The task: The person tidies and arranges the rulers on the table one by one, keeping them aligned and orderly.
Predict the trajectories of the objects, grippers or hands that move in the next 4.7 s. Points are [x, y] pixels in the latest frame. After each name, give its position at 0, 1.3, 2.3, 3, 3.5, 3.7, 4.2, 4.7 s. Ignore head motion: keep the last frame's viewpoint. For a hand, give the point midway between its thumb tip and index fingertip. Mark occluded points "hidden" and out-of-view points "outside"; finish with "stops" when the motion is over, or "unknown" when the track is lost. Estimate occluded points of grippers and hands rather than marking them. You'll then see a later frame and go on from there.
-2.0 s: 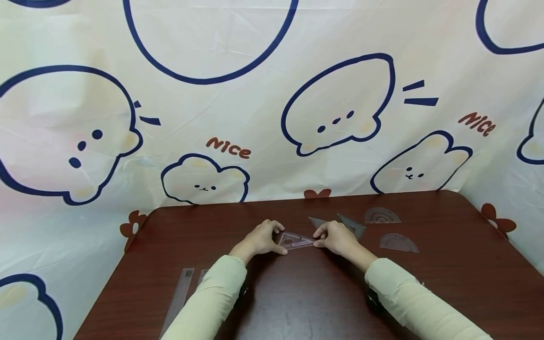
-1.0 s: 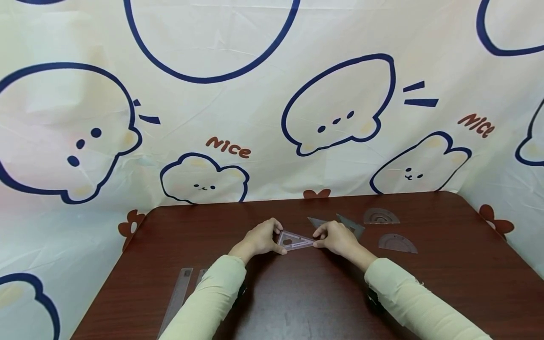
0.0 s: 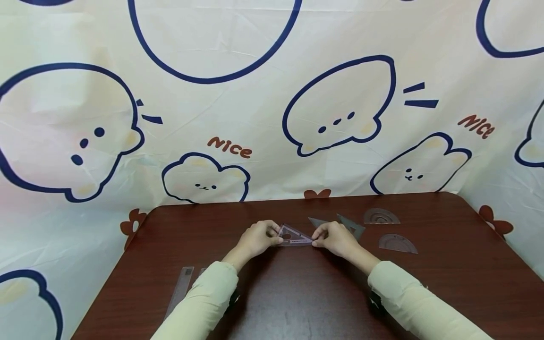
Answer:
clear purple set square with round hole: [292, 237] [284, 246] [262, 271] [247, 298] [243, 311] [241, 315] [236, 323] [233, 330]
left hand: [276, 237] [267, 248] [242, 277] [228, 299] [224, 310] [222, 313] [217, 320] [215, 324]
right hand: [308, 242] [302, 250] [281, 276] [267, 305] [261, 317] [261, 319] [257, 328] [255, 334]

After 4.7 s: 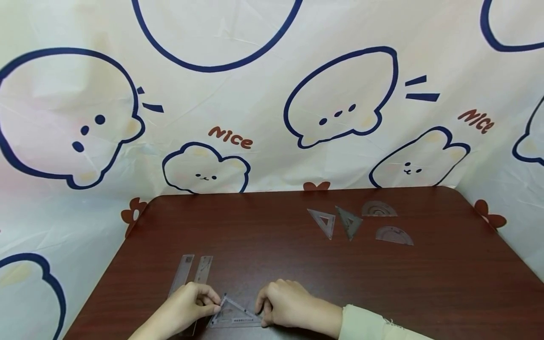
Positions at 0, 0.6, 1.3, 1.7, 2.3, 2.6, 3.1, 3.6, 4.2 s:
left hand: [214, 310] [215, 312] [221, 299] [234, 291] [251, 287] [257, 284] [264, 280] [273, 273] [279, 261]
right hand: [254, 320] [256, 320] [262, 310] [268, 299] [278, 287] [287, 279] [300, 271] [315, 264] [323, 251]

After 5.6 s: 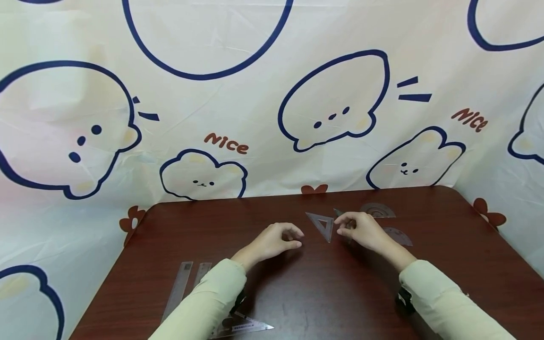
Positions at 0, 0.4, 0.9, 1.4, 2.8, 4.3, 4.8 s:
left hand: [297, 240] [301, 235] [308, 230] [307, 221] [305, 212] [305, 216] [303, 217]

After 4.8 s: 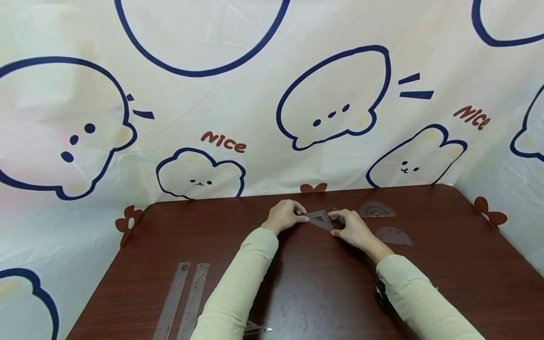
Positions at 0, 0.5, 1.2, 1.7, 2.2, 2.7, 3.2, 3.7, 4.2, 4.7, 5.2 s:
clear isosceles set square: [320, 219] [320, 219] [318, 218] [318, 219] [318, 218] [319, 218] [319, 218] [321, 219] [321, 220] [320, 228] [316, 244]
left hand: [302, 217] [302, 217] [302, 217] [303, 217] [302, 217] [301, 217] [301, 219] [301, 222] [300, 223] [300, 233] [297, 251]
right hand: [324, 223] [321, 218] [316, 214] [316, 217] [315, 216] [315, 216] [316, 216] [320, 215] [325, 220] [325, 228] [322, 243]

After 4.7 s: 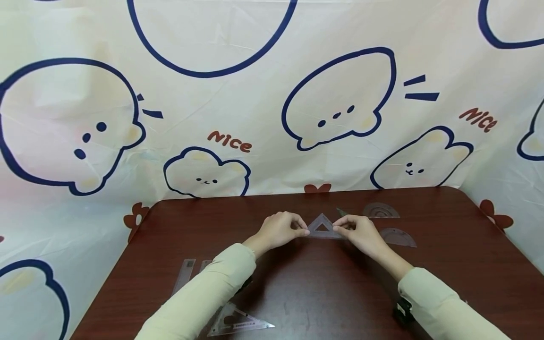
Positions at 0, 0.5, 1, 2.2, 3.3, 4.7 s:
clear isosceles set square: [323, 228] [320, 244] [317, 262] [311, 287] [307, 298] [308, 309]
left hand: [303, 232] [300, 250] [297, 271] [293, 292] [286, 304] [287, 315]
right hand: [328, 227] [326, 243] [322, 262] [318, 283] [313, 297] [315, 309]

